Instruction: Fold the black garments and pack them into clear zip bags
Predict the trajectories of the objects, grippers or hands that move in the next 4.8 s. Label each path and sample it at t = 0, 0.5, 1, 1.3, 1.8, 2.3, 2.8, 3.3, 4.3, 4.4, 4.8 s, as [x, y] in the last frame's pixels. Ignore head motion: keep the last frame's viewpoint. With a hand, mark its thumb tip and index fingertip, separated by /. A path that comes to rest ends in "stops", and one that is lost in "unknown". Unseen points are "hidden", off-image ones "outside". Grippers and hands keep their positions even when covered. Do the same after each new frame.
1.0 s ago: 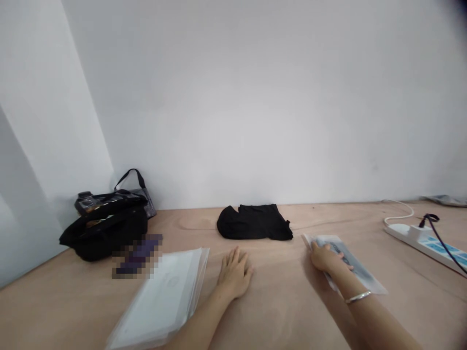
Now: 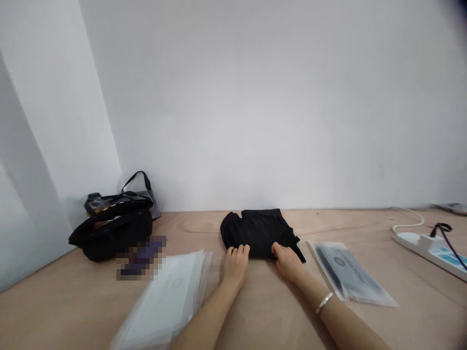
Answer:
black balaclava: [260, 236] [269, 291] [269, 295] [269, 296] [269, 299] [268, 297] [260, 269] [258, 262] [261, 268] stops
left hand: [243, 255]/[249, 254] [256, 305]/[260, 291] [269, 311]/[261, 279] unknown
right hand: [284, 261]/[273, 255] [280, 296]/[276, 287] [279, 287]/[279, 260] [275, 270]/[280, 248] [282, 308]/[273, 276] [319, 345]/[301, 335] [288, 250]/[281, 252] [271, 256]/[274, 249] [258, 272]/[257, 254] [252, 273]/[252, 255] [246, 281]/[247, 258]

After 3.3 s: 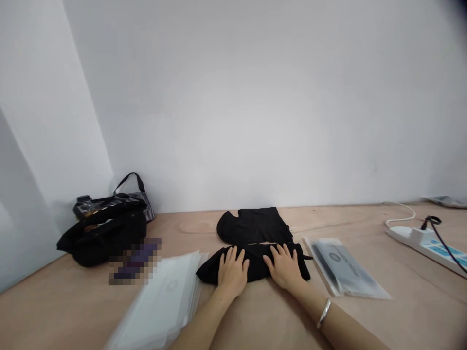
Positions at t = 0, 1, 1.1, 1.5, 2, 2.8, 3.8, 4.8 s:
black balaclava: [255, 262] [257, 269] [257, 269] [258, 269] [259, 268] [271, 267] [264, 267] [260, 267]
left hand: [247, 259]/[245, 250] [250, 277]/[244, 256] [245, 272]/[241, 254] [216, 266]/[214, 256] [220, 255]/[215, 252] [274, 281]/[272, 261] [252, 304]/[229, 270] [256, 304]/[239, 254]
right hand: [267, 256]/[271, 248] [255, 273]/[254, 254] [249, 273]/[249, 256] [243, 282]/[244, 258] [245, 279]/[245, 258] [282, 262]/[277, 253] [281, 248]/[280, 234] [276, 288]/[260, 267]

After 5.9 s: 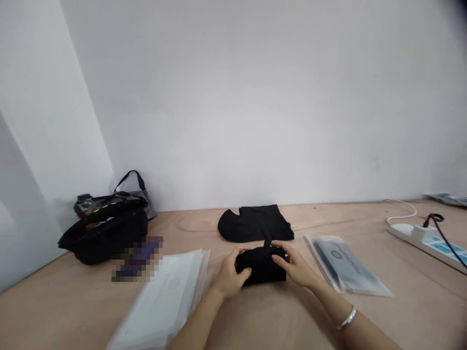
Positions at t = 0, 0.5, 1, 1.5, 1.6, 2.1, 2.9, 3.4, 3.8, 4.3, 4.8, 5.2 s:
black balaclava: [261, 264] [264, 276] [262, 276] [276, 269] [276, 270] [278, 262] [277, 272] [269, 289] [270, 294] [266, 285] [265, 284] [262, 278]
frosted zip bag with logo: [163, 296] [163, 296] [163, 296] [164, 297] [164, 298] [235, 279] [240, 276] [244, 262] [251, 263] [254, 263] [258, 265] [259, 266]
left hand: [249, 270]/[252, 252] [252, 266]/[254, 254] [257, 271]/[256, 255] [191, 271]/[186, 270] [189, 273]/[187, 274] [251, 264]/[251, 268] [255, 263]/[257, 270] [258, 265]/[264, 267] [266, 277]/[268, 275] [271, 308]/[270, 271] [262, 294]/[269, 274] [259, 292]/[267, 274]
right hand: [275, 256]/[269, 245] [272, 264]/[267, 253] [267, 274]/[259, 260] [273, 271]/[278, 262] [273, 288]/[270, 259] [274, 273]/[268, 255] [264, 282]/[256, 259] [266, 277]/[261, 262] [275, 299]/[272, 276] [270, 304]/[265, 256] [273, 296]/[264, 261] [274, 280]/[263, 262]

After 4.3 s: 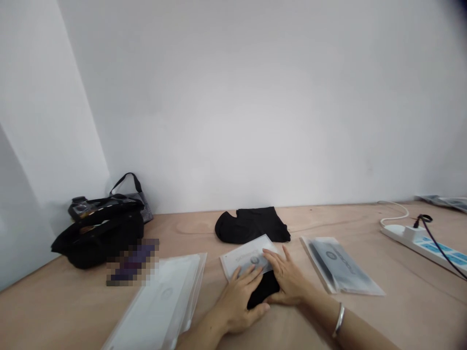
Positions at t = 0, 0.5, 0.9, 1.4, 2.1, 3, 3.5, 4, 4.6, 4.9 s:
black balaclava: [263, 286] [261, 285] [259, 279] [256, 276] [253, 275] hidden hidden hidden hidden hidden
frosted zip bag with logo: [251, 264] [255, 267] [256, 267] [258, 269] [260, 271] [257, 275] [257, 276] [256, 274] stops
left hand: [268, 309]/[267, 272] [258, 295]/[266, 275] [256, 293]/[264, 275] [245, 284]/[254, 272] [239, 284]/[255, 267] [218, 301]/[232, 298] [217, 289]/[224, 296] [215, 289]/[224, 292] [253, 270]/[251, 257] [250, 267]/[251, 257]
right hand: [266, 305]/[262, 258] [269, 297]/[261, 263] [271, 282]/[260, 263] [259, 292]/[255, 265] [258, 277]/[255, 272] [225, 301]/[228, 301] [235, 294]/[233, 297] [294, 295]/[297, 300] [258, 291]/[252, 259] [262, 307]/[250, 264]

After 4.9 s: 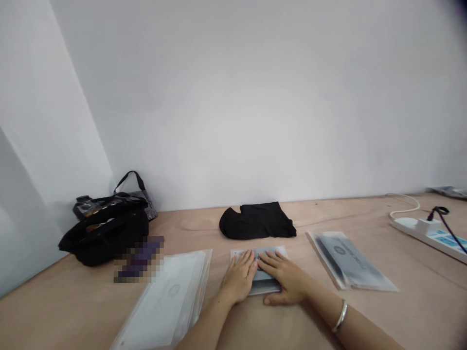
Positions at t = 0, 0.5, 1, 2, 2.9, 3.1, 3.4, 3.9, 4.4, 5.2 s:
frosted zip bag with logo: [260, 270] [273, 252] [300, 253] [353, 255] stops
black balaclava: [258, 222] [258, 222] [258, 222] [259, 239] [269, 297] [269, 297] [270, 295] [269, 298] [268, 283] [259, 260]
left hand: [256, 263]/[256, 253] [234, 251]/[233, 243] [249, 269]/[243, 255] [241, 270]/[250, 273] [263, 308]/[258, 278] [266, 289]/[258, 264] unknown
right hand: [269, 303]/[256, 260] [284, 266]/[262, 252] unknown

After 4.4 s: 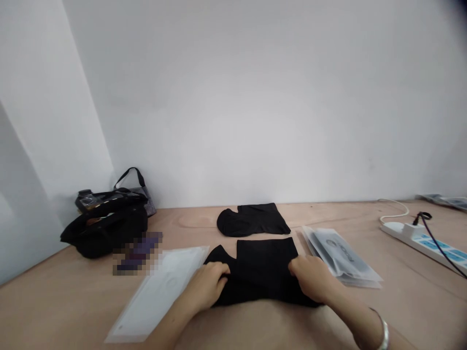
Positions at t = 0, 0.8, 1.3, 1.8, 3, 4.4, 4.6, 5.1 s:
black balaclava: [261, 275] [254, 257] [254, 258] [255, 258] [269, 256] [254, 256] [253, 257] [261, 258]
left hand: [223, 279]/[230, 277] [246, 255]/[248, 247] [249, 259]/[244, 247] [222, 255]/[219, 248] [262, 261]/[265, 250] unknown
right hand: [304, 273]/[295, 278] [259, 257]/[257, 250] [260, 257]/[262, 243] [253, 257]/[251, 246] [279, 256]/[273, 248] [242, 252]/[244, 239] [248, 266]/[244, 248] [270, 277]/[264, 248]

